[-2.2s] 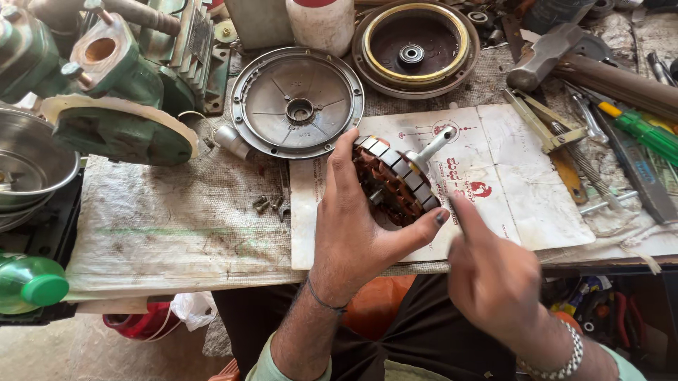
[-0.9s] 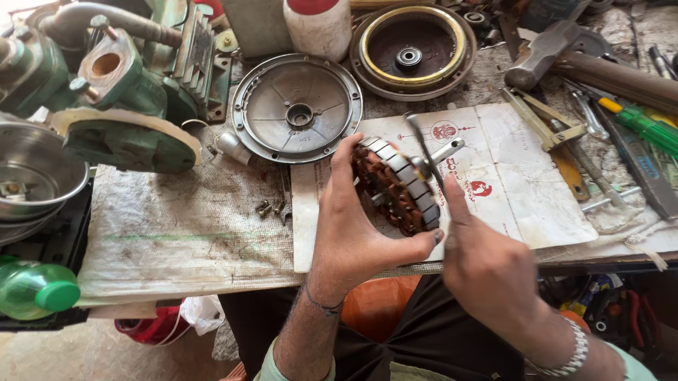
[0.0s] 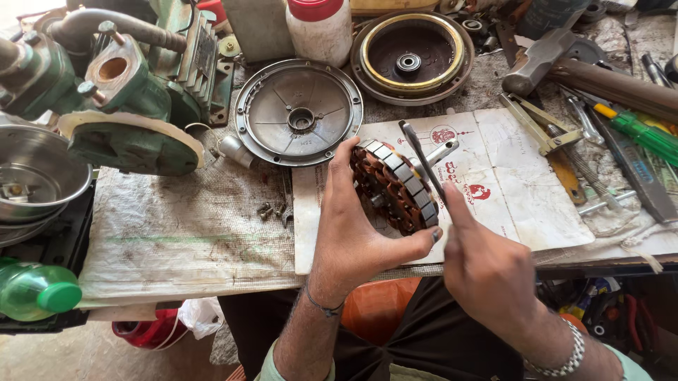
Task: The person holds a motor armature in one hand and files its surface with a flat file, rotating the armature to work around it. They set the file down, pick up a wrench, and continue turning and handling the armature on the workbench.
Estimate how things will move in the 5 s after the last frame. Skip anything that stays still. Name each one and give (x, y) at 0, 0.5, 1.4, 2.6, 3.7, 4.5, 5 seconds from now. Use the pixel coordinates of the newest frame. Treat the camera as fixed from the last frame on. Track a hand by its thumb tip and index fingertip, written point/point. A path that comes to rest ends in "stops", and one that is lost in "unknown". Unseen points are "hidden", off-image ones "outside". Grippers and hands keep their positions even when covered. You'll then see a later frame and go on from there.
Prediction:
dark steel open-ended wrench: (432, 178) (425, 180) (427, 182) (459, 189) (456, 190) (481, 202) (430, 197)
left hand: (430, 233)/(356, 136) (432, 233)/(353, 133) (432, 232)/(354, 134) (433, 230)/(355, 134) (436, 228)/(356, 133) (431, 230)/(351, 135) (417, 239)/(364, 133)
right hand: (452, 240)/(460, 189) (452, 241)/(457, 193) (456, 243)/(459, 194) (463, 237)/(469, 190) (462, 236)/(471, 189) (469, 231)/(477, 183) (449, 249)/(454, 203)

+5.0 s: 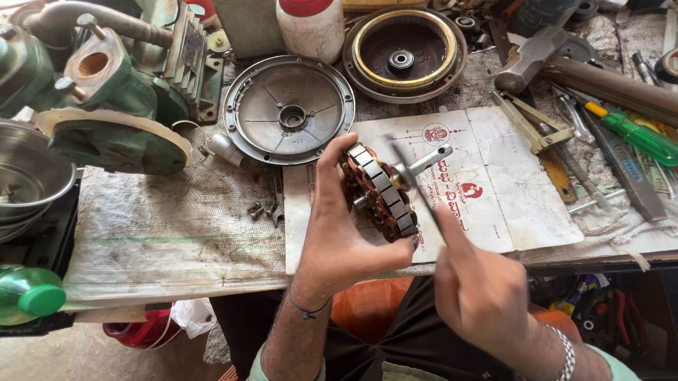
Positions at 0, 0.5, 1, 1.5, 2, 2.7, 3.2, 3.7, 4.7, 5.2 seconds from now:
dark steel open-ended wrench: (423, 196) (404, 191) (415, 189) (407, 190) (414, 189) (426, 190) (419, 189) (414, 188) (438, 198) (428, 194)
left hand: (409, 238)/(355, 131) (408, 232)/(348, 130) (408, 231)/(348, 131) (408, 233)/(348, 132) (410, 232)/(350, 131) (413, 230)/(354, 133) (415, 223)/(349, 134) (412, 217)/(345, 134) (406, 217)/(339, 134) (405, 218)/(342, 133)

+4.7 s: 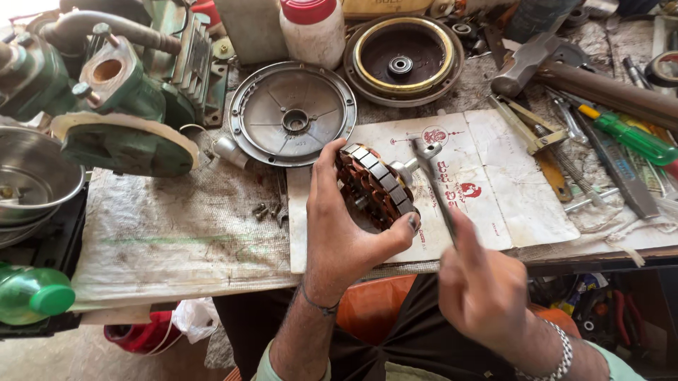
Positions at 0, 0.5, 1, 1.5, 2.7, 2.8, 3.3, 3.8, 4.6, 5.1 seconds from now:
dark steel open-ended wrench: (439, 199) (429, 195) (421, 195) (415, 197) (424, 195) (443, 203) (448, 201) (421, 197) (428, 184) (427, 185)
left hand: (407, 217)/(341, 137) (406, 218)/(344, 136) (419, 230)/(358, 131) (418, 220)/(356, 139) (417, 209)/(349, 142) (415, 209)/(347, 143) (416, 207)/(346, 143) (415, 208)/(345, 141) (421, 207)/(346, 139) (423, 212)/(353, 130)
right hand: (441, 242)/(451, 195) (439, 244)/(443, 195) (432, 244)/(437, 194) (441, 246)/(443, 201) (445, 248)/(447, 202) (448, 247)/(455, 197) (451, 246)/(453, 195) (449, 249)/(450, 205) (448, 237)/(449, 193) (440, 234)/(443, 187)

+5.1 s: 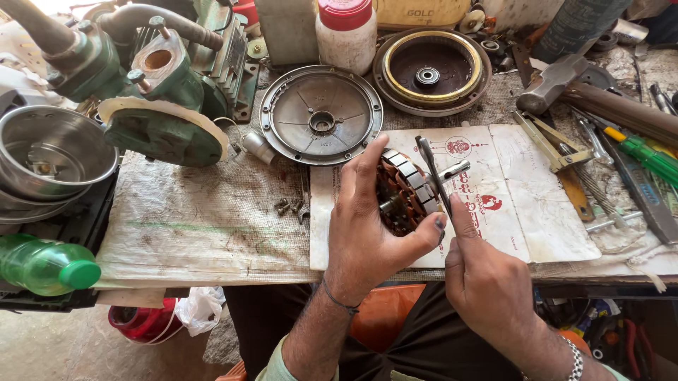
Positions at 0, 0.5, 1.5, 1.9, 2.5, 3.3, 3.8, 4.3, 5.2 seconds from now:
dark steel open-ended wrench: (444, 196) (444, 198) (450, 211) (487, 216) (480, 214) (445, 210) (456, 206) (464, 213) (471, 211)
left hand: (441, 221)/(377, 134) (445, 228)/(375, 138) (458, 224)/(375, 140) (453, 218)/(370, 140) stops
right hand: (453, 246)/(460, 199) (458, 245)/(466, 200) (465, 253)/(473, 215) (479, 250)/(490, 204) (472, 247)/(482, 205) (461, 256)/(467, 213) (467, 250)/(477, 207) stops

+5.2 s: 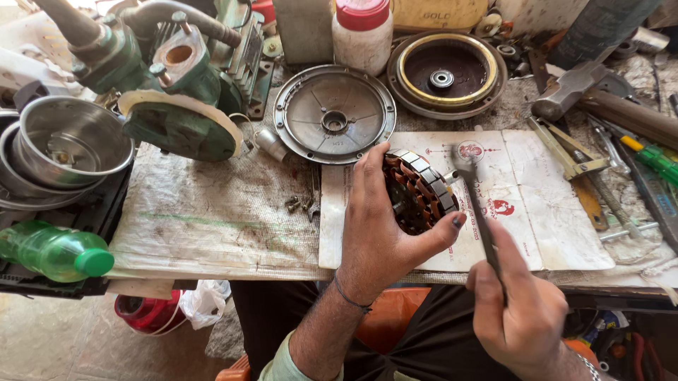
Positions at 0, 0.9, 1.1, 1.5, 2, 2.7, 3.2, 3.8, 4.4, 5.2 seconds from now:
motor armature with copper windings and shaft: (420, 194) (417, 194) (418, 195) (415, 195) (415, 196) (408, 195) (415, 198) (386, 197) (398, 195) (411, 196)
dark steel open-ended wrench: (480, 216) (470, 214) (457, 217) (482, 218) (449, 218) (489, 204) (497, 193) (511, 190) (511, 190) (493, 205)
left hand: (459, 219)/(384, 142) (453, 218)/(383, 141) (452, 218)/(382, 140) (452, 218)/(384, 140) (451, 218)/(384, 141) (436, 214)/(378, 138) (451, 236)/(403, 142) (416, 231)/(358, 140) (434, 232)/(378, 142) (454, 243)/(390, 137)
right hand: (477, 256)/(489, 213) (478, 255)/(481, 213) (470, 256)/(476, 213) (477, 252)/(485, 209) (462, 258)/(467, 216) (492, 242)/(502, 201) (497, 224)/(502, 185) (509, 225)/(525, 183) (508, 226)/(527, 184) (510, 242)/(514, 215)

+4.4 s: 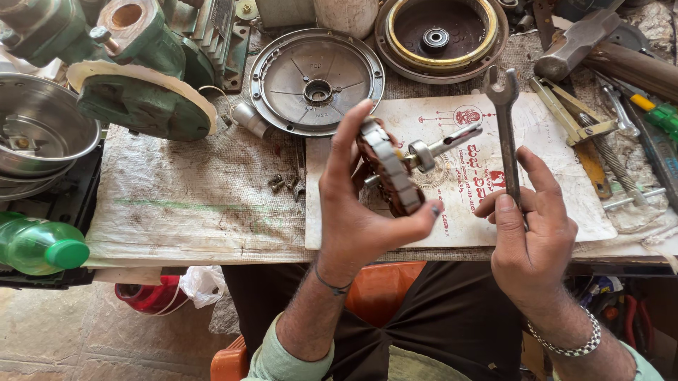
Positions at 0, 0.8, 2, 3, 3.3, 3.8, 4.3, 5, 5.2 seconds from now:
motor armature with copper windings and shaft: (390, 169) (403, 170) (387, 164) (389, 163) (401, 167) (410, 176) (436, 186) (436, 181) (430, 180)
dark steel open-ended wrench: (510, 159) (490, 176) (453, 192) (464, 197) (450, 197) (473, 195) (461, 178) (490, 195) (481, 185)
left hand: (427, 207)/(367, 113) (448, 218)/(379, 106) (439, 198)/(350, 115) (440, 194)/(352, 111) (445, 207)/(370, 102) (451, 229)/(381, 109) (480, 239)/(398, 122) (481, 229)/(396, 122) (476, 225)/(389, 121)
right hand: (506, 197)/(527, 152) (507, 214)/(512, 185) (486, 242)/(489, 210) (487, 245)/(491, 215) (478, 240)/(478, 206) (478, 235)/(489, 198) (482, 238)/(484, 200) (491, 226)/(501, 191) (489, 227)/(501, 190)

